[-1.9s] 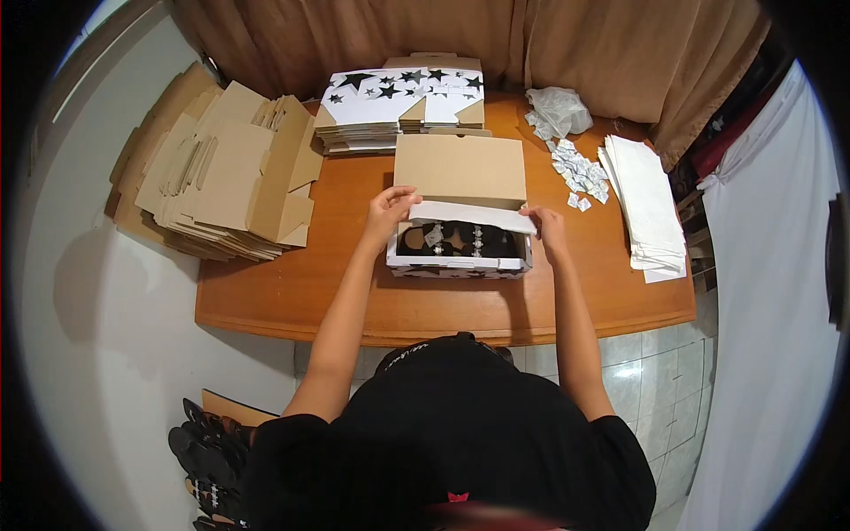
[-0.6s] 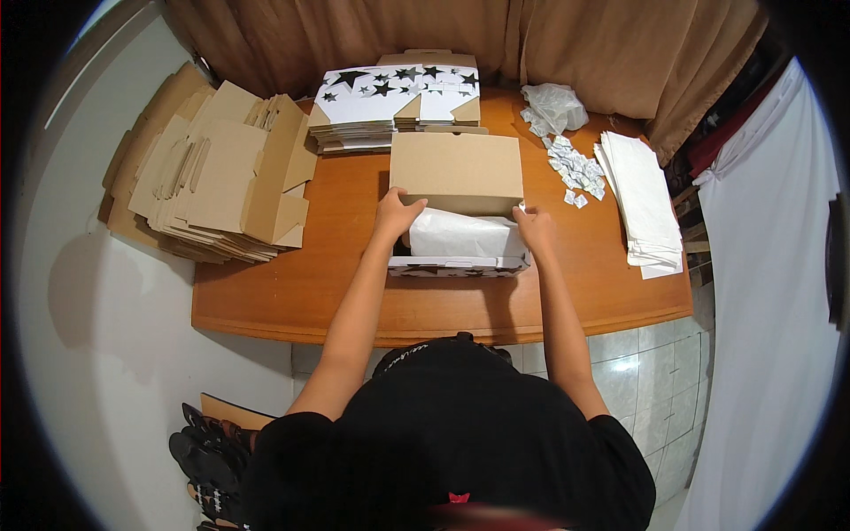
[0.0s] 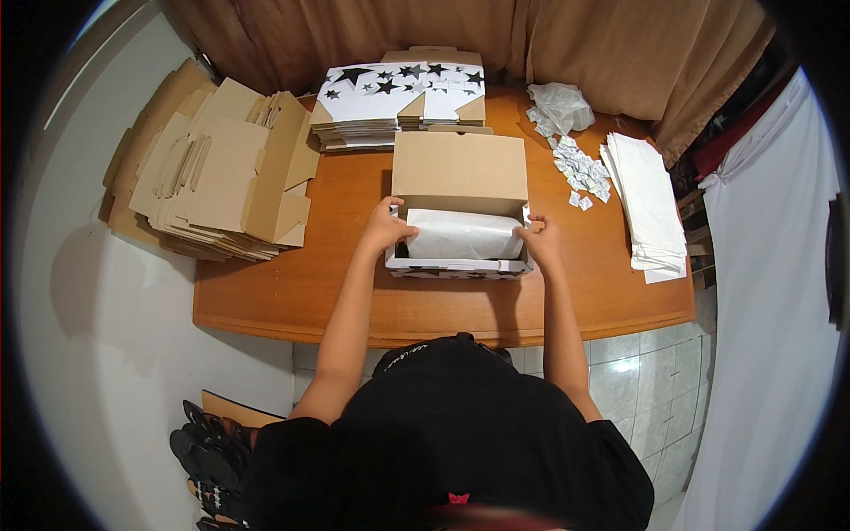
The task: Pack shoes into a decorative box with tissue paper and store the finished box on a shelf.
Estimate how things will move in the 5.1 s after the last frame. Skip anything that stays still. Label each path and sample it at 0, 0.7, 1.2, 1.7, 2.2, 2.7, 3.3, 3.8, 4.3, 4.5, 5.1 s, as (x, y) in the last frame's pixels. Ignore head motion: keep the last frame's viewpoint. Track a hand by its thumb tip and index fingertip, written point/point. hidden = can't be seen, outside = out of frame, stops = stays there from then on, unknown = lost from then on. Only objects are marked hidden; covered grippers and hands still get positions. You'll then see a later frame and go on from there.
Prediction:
left hand: (416, 230)/(403, 207) (420, 247)/(405, 227) (431, 232)/(418, 202) (402, 255)/(397, 246) (450, 290)/(444, 267) (447, 303)/(454, 280) (445, 302)/(456, 281) (444, 296)/(457, 277) (446, 290)/(456, 275) (445, 288)/(454, 272) (452, 274)/(455, 253)
right hand: (519, 230)/(532, 221) (531, 199)/(542, 193) (536, 175)/(543, 170) (518, 247)/(526, 235) (497, 264)/(511, 245) (497, 266)/(504, 245) (495, 268)/(504, 248) (494, 273)/(501, 252) (466, 275)/(468, 272) (465, 274)/(466, 271) (465, 257)/(471, 246)

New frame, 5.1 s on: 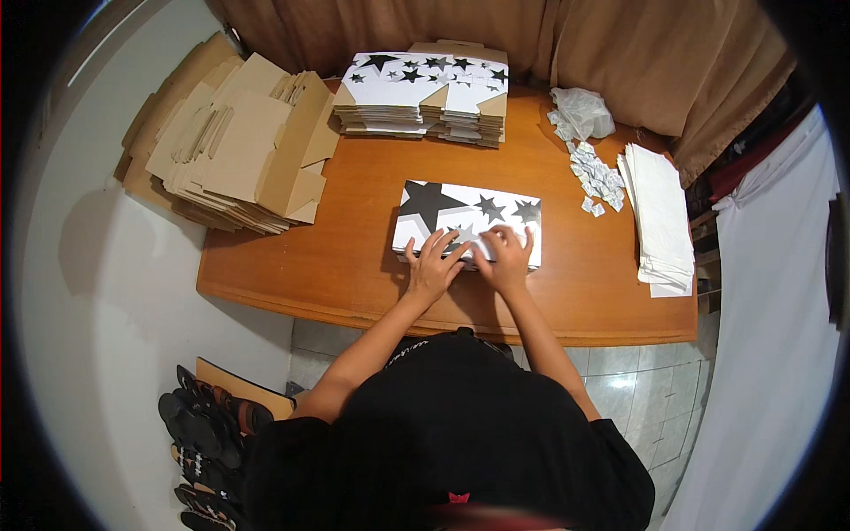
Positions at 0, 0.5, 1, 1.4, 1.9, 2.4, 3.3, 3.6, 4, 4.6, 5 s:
white shoe box with black stars: (469, 226) (459, 232) (435, 261) (384, 324) (295, 487) (255, 518) outside outside hidden hidden hidden
left hand: (461, 264)/(467, 243) (446, 252)/(443, 243) (421, 293)/(405, 280) (392, 371)/(372, 346) (336, 529)/(300, 513) outside/(288, 525) outside outside unknown
right hand: (476, 248)/(483, 238) (518, 224)/(526, 214) (470, 307)/(469, 279) (440, 352)/(428, 314) (366, 492)/(335, 460) (304, 516)/(250, 502) outside unknown

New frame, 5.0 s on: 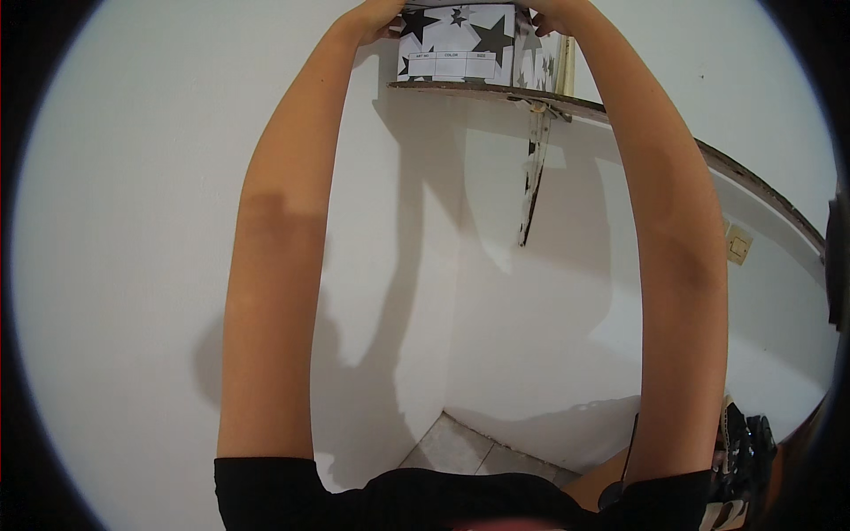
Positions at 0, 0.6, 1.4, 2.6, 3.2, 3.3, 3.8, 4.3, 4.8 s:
right hand: outside outside outside/(509, 2) outside outside outside outside (583, 100)/(646, 13) unknown

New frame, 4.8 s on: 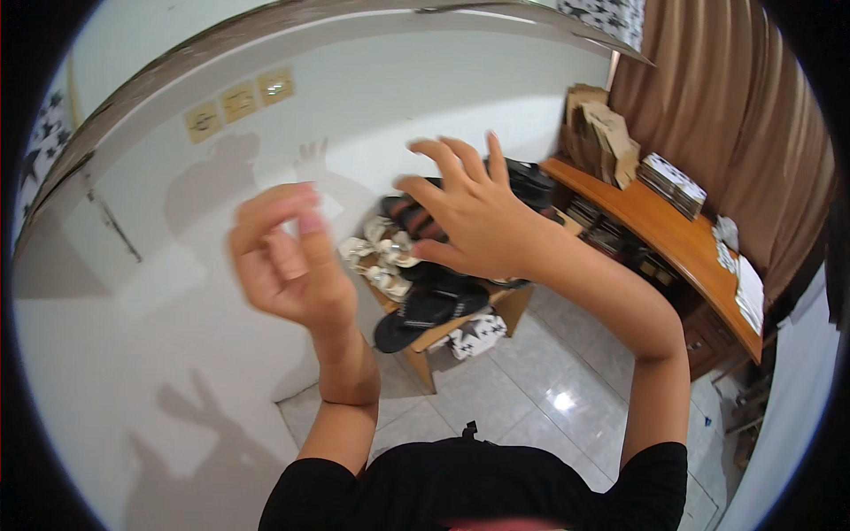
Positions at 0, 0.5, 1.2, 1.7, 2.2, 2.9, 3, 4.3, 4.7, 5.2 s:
white shoe box with black stars: (675, 177) (675, 177) (675, 177) (675, 177) (675, 177) (667, 178) (668, 177) (703, 180) (698, 193) (695, 194)
left hand: (301, 211)/(291, 199) (578, 211)/(578, 207) (640, 205)/(643, 202) (655, 195)/(660, 196) (655, 191)/(656, 189) (650, 201)/(650, 202) (650, 201)/(650, 202) (700, 178)/(707, 172) (697, 177)/(700, 171) (684, 176)/(684, 176)
right hand: (421, 247)/(408, 182) (593, 261)/(593, 243) (649, 233)/(647, 233) (668, 213)/(665, 216) (667, 201)/(671, 205) (668, 202)/(682, 210) (668, 202)/(683, 209) (707, 198)/(718, 198) (687, 240)/(686, 252) (687, 246)/(687, 250)

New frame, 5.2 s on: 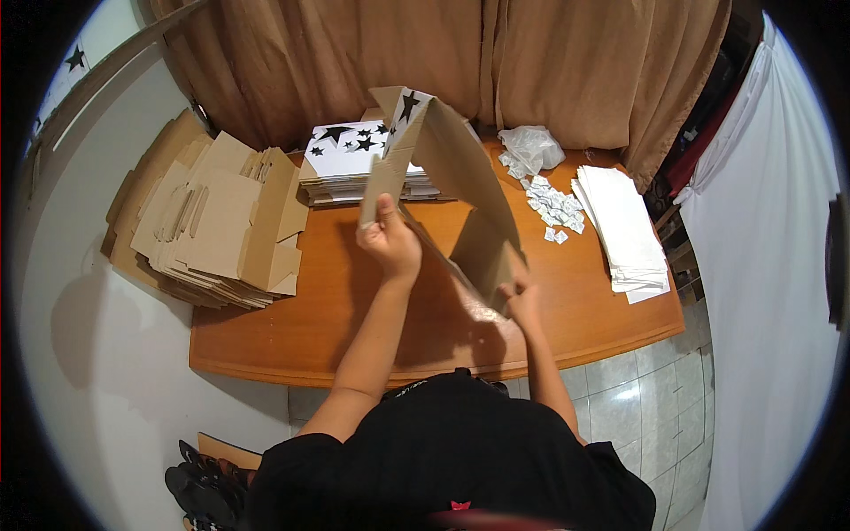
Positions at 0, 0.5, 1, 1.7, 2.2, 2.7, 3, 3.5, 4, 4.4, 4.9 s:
white shoe box with black stars: (449, 206) (443, 263) (437, 277) (442, 283) (442, 281) (441, 275) stops
left hand: (381, 198)/(385, 189) (336, 282)/(343, 280) (342, 292)/(330, 272) (410, 334)/(396, 308) (412, 326)/(375, 265) (421, 310)/(406, 262) (431, 307)/(425, 273) (447, 299)/(431, 263) (421, 282)/(402, 253) (413, 282)/(399, 251) (435, 313)/(429, 283)
right hand: (503, 286)/(508, 289) (550, 259)/(561, 249) (530, 273)/(543, 262) (515, 273)/(534, 234) (513, 276)/(520, 236) (513, 277)/(525, 257) (559, 278)/(546, 281) (486, 273)/(513, 245) (474, 273)/(504, 234) (471, 271)/(488, 234) (467, 270)/(490, 235)

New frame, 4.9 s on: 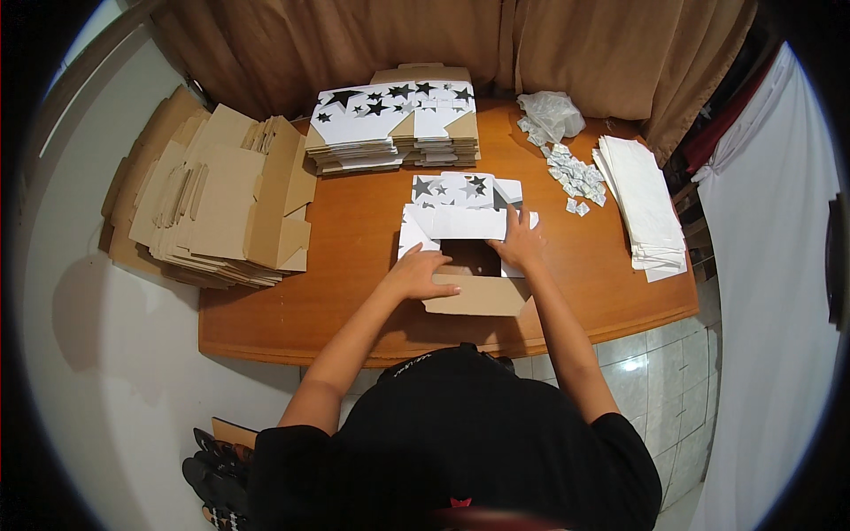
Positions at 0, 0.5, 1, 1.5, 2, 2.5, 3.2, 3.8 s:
white shoe box with black stars: (467, 247) (470, 246) (468, 245) (467, 243) (434, 195) (462, 224) (502, 228) (482, 223)
left hand: (455, 291)/(448, 258) (430, 281)/(435, 268) (440, 244)/(417, 214) (419, 268)/(404, 270) (426, 231)/(383, 187) (512, 288)/(525, 282) (468, 254)/(447, 228) (597, 259)/(600, 241)
right hand: (488, 243)/(512, 207) (511, 218)/(522, 204) (499, 246)/(514, 212) (504, 247)/(520, 211) (491, 232)/(509, 212) (525, 229)/(524, 233) (561, 235)/(559, 234) (626, 243)/(631, 237)

